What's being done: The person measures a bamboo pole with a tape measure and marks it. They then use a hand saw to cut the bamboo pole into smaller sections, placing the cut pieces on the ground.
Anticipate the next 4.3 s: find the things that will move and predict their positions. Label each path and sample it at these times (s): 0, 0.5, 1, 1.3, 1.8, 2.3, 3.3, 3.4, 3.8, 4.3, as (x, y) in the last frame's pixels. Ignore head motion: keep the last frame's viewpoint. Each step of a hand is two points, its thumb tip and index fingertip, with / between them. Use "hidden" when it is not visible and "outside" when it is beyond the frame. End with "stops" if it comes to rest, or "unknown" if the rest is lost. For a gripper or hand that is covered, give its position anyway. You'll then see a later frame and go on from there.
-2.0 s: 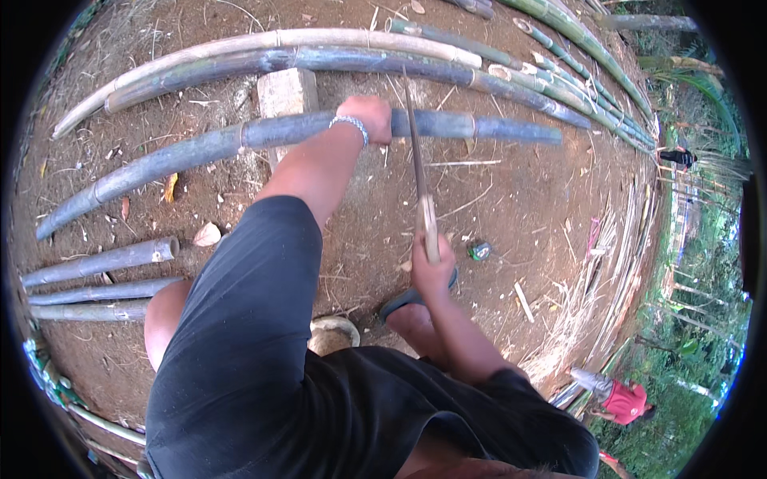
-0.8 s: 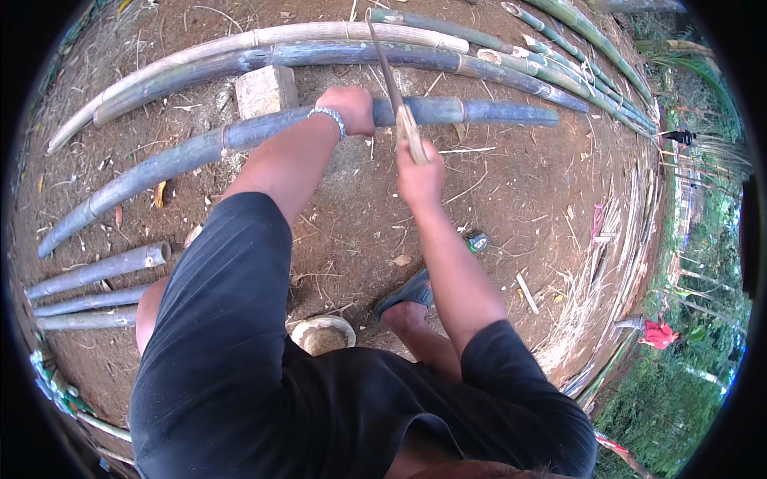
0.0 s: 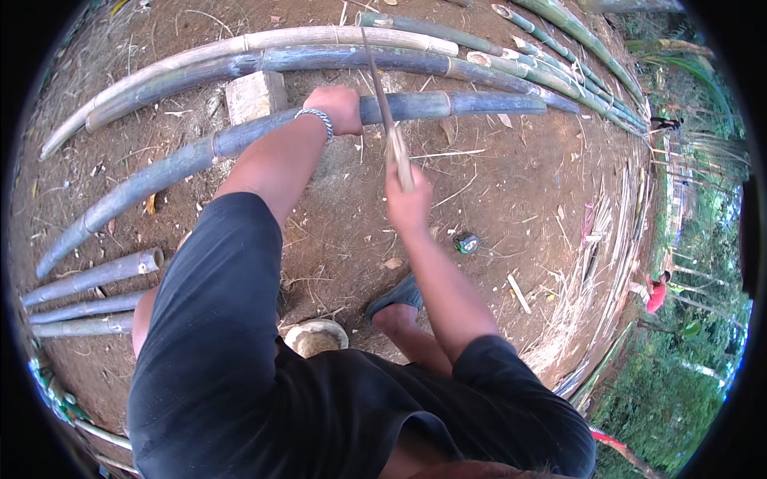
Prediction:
hand saw with wooden handle: (389, 120) (391, 201) (385, 105) (389, 140) (384, 104) (386, 197) (379, 123) (385, 205) (384, 216) (384, 126)
long blue-gray bamboo pole: (260, 131) (244, 137) (261, 139) (255, 140) (260, 137) (242, 143) (252, 141) (241, 144) (239, 147) (253, 143)
left hand: (357, 131)/(347, 112) (340, 134)/(331, 112) (357, 140)/(348, 121) (348, 138)/(337, 119) (356, 140)/(349, 117) (339, 140)/(329, 119) (351, 142)/(340, 122) (338, 142)/(329, 121) (336, 146)/(325, 123) (351, 141)/(342, 119)
right hand: (390, 170)/(392, 175) (391, 238)/(395, 238) (391, 150)/(391, 157) (393, 199)/(395, 203) (391, 161)/(394, 168) (380, 196)/(382, 201) (383, 175)/(388, 182) (382, 254)/(388, 254) (381, 214)/(385, 216) (391, 175)/(392, 180)

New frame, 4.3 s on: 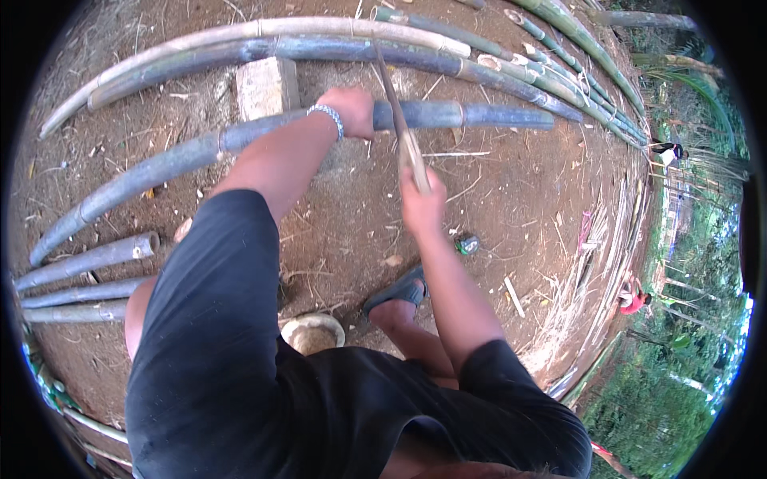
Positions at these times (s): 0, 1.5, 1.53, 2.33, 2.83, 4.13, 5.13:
hand saw with wooden handle: (400, 123) (390, 149) (389, 176) (394, 167) (390, 136) (399, 145) (396, 188)
long blue-gray bamboo pole: (265, 129) (253, 127) (245, 127) (246, 119) (248, 127) (257, 120) (241, 122)
left hand: (366, 136)/(357, 113) (353, 133)/(344, 111) (350, 131)/(341, 110) (349, 117)/(342, 94) (354, 129)/(345, 108) (345, 124)/(340, 106) (330, 121)/(325, 102)
right hand: (404, 172)/(404, 177) (393, 207)/(396, 209) (393, 212)/(396, 213) (402, 215)/(404, 217) (395, 192)/(396, 193) (402, 204)/(404, 203) (395, 218)/(398, 217)

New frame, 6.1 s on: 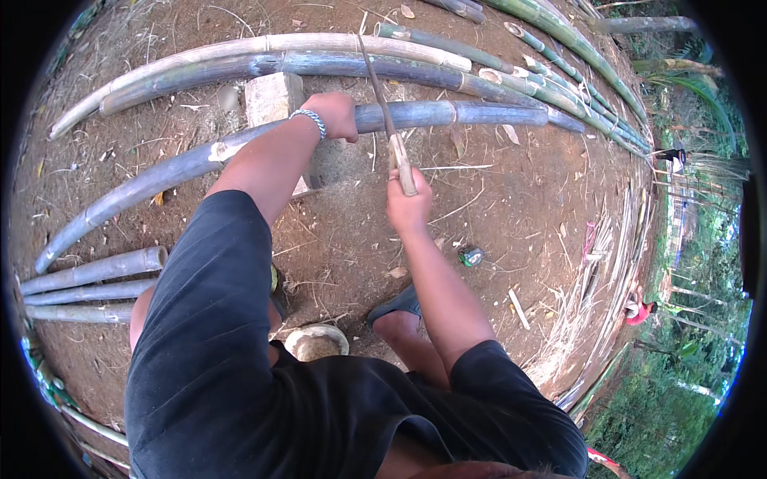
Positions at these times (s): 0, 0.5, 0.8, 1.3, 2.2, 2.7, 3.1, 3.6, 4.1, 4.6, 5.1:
hand saw with wooden handle: (389, 125) (385, 120) (382, 106) (409, 121) (395, 127) (393, 154) (400, 183) (388, 103) (394, 141) (383, 133) (397, 122)
long blue-gray bamboo pole: (254, 137) (259, 132) (256, 128) (267, 129) (261, 127) (250, 131) (252, 141) (261, 134) (247, 124) (226, 127) (251, 120)
left hand: (347, 138)/(342, 117) (338, 126)/(338, 104) (337, 117)/(335, 103) (348, 120)/(345, 107) (344, 118)/(343, 105) (336, 127)/(333, 112) (341, 136)/(336, 118) (351, 135)/(346, 116) (341, 122)/(338, 101) (341, 118)/(338, 96) (336, 119)/(335, 90)
right hand: (392, 176)/(393, 172) (384, 174)/(385, 170) (383, 159)/(385, 155) (417, 178)/(417, 185) (402, 191)/(405, 188) (399, 199)/(402, 198) (403, 206)/(405, 207) (400, 166)/(404, 163) (394, 198)/(396, 194) (376, 188)/(380, 185) (394, 180)/(397, 172)

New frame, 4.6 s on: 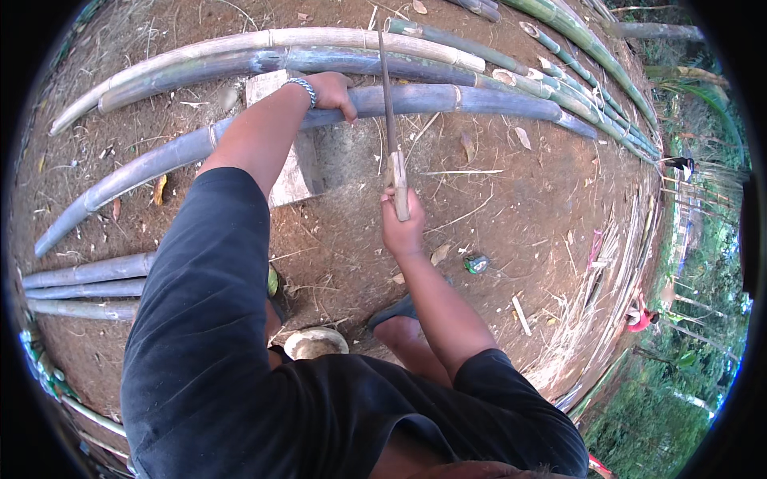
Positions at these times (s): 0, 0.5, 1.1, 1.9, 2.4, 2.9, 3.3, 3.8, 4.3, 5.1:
hand saw with wooden handle: (392, 139) (408, 129) (402, 169) (399, 188) (392, 177) (392, 161) (392, 143) (389, 153) (390, 187) (383, 176)
long blue-gray bamboo pole: (228, 128) (254, 121) (260, 130) (264, 136) (263, 133) (263, 130) (264, 131) (263, 131) stops
left hand: (349, 122)/(346, 97) (343, 122)/(343, 92) (365, 126)/(342, 106) (375, 122)/(340, 114) (373, 117)/(339, 110) (374, 112)/(338, 108) (372, 112)/(341, 108) (378, 112)/(340, 109) stops
right hand: (383, 198)/(387, 194) (402, 191)/(405, 183) (397, 228)/(400, 221) (393, 247)/(401, 245) (388, 237)/(399, 234) (382, 222)/(393, 221) (382, 206)/(391, 205) (383, 221)/(389, 220) (385, 239)/(391, 236) (380, 228)/(386, 226)

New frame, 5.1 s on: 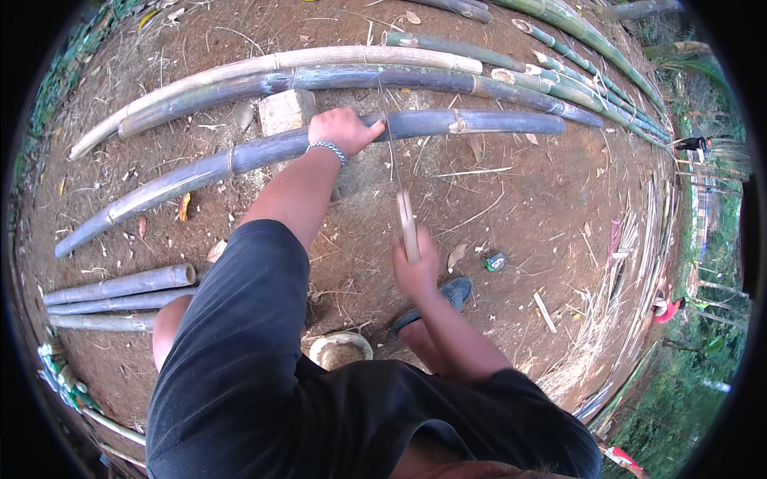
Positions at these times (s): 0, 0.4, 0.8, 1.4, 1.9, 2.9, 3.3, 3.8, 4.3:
hand saw with wooden handle: (398, 180) (402, 177) (400, 166) (408, 158) (405, 117) (413, 200) (406, 190) (408, 125) (402, 139)
left hand: (387, 125)/(352, 126) (390, 125)/(354, 127) (389, 123)/(355, 126) (385, 138)/(359, 125) (364, 137)/(362, 126) (359, 142)/(356, 128) (357, 138)/(354, 126) (368, 138)/(364, 125) (365, 141)/(361, 129)
right hand: (398, 229)/(403, 227) (404, 227)/(409, 225) (401, 216)/(407, 218) (407, 216)/(412, 212) (407, 181)/(412, 183) (414, 230)/(417, 231) (412, 228)/(415, 230) (411, 186)/(414, 191) (411, 187)/(413, 190)

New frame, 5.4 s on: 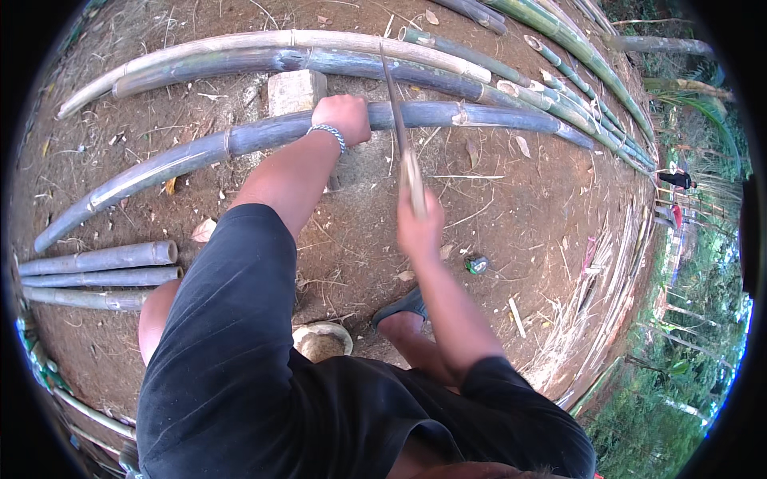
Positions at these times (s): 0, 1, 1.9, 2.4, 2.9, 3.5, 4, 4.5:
hand saw with wooden handle: (403, 139) (414, 114) (414, 203) (413, 129) (414, 124) (404, 155) (408, 116) (405, 178)
right hand: (407, 188)/(407, 190) (415, 176)/(415, 178) (412, 241)/(412, 237) (419, 176)/(418, 180) (419, 174)/(419, 180) (408, 208)/(409, 211) (411, 168)/(410, 176) (406, 219)/(406, 221)

